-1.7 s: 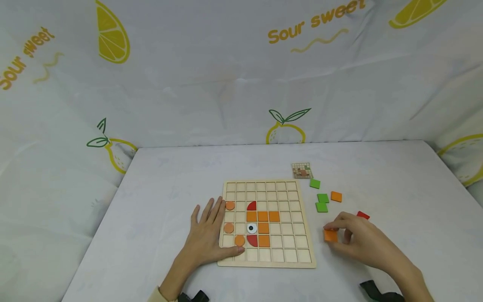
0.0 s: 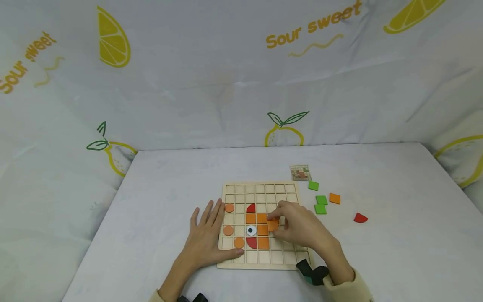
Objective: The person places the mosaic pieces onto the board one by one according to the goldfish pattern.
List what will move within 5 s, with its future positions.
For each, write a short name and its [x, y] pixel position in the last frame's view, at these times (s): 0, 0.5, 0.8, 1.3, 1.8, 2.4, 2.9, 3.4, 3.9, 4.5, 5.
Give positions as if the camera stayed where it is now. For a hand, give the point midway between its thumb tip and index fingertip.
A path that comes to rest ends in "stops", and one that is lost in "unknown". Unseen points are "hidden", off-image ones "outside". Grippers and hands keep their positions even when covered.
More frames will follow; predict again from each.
right hand: [276, 228] [277, 229] [278, 231] [278, 232] [277, 233] [278, 233] [279, 227] [303, 201] [328, 195] [338, 200] [336, 201]

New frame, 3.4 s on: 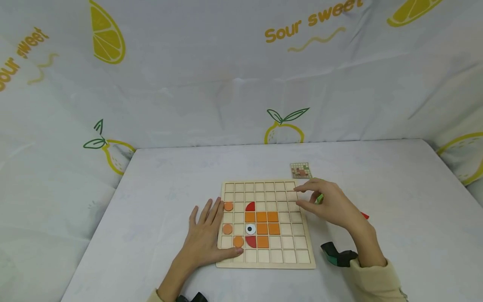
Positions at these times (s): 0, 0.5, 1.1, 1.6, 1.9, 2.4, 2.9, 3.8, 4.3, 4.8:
orange square tile: [335, 197] [335, 197] [335, 196] [335, 195] [325, 195] [304, 212] [281, 234] [275, 241] stops
right hand: [303, 200] [328, 193] [338, 198] [337, 199] [328, 199] [305, 216] [282, 237] [276, 245] [278, 245] [296, 234]

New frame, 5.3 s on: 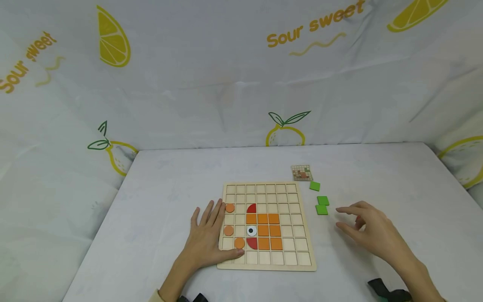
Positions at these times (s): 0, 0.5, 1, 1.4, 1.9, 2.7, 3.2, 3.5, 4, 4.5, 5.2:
red quarter-circle tile: [362, 219] [363, 219] [362, 218] [360, 218] [334, 218] [291, 243] stops
right hand: [343, 222] [368, 220] [365, 220] [362, 221] [337, 223] [292, 250] [289, 249] [288, 249] [289, 247] [303, 225] [323, 214]

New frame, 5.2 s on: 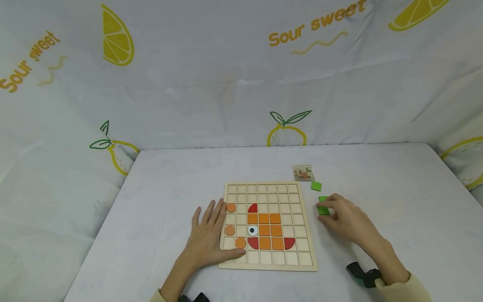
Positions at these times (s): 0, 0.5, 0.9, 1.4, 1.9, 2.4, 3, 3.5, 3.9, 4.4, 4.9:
green square tile: [323, 211] [321, 211] [319, 208] [300, 204] [285, 206] stops
green square tile: [323, 199] [323, 199] [323, 199] [323, 199] [323, 199] [323, 199] [323, 199] [323, 199] [324, 198] [313, 197] [297, 203]
right hand: [324, 214] [325, 214] [322, 212] [303, 208] [289, 209] [288, 210] [303, 203] [324, 201] [326, 203] [315, 201] [298, 208]

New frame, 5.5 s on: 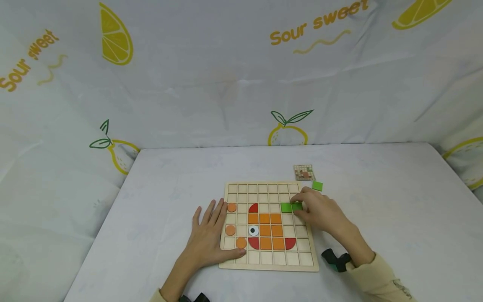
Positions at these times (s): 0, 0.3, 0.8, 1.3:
right hand: [299, 211] [307, 198] [320, 187] [321, 188]

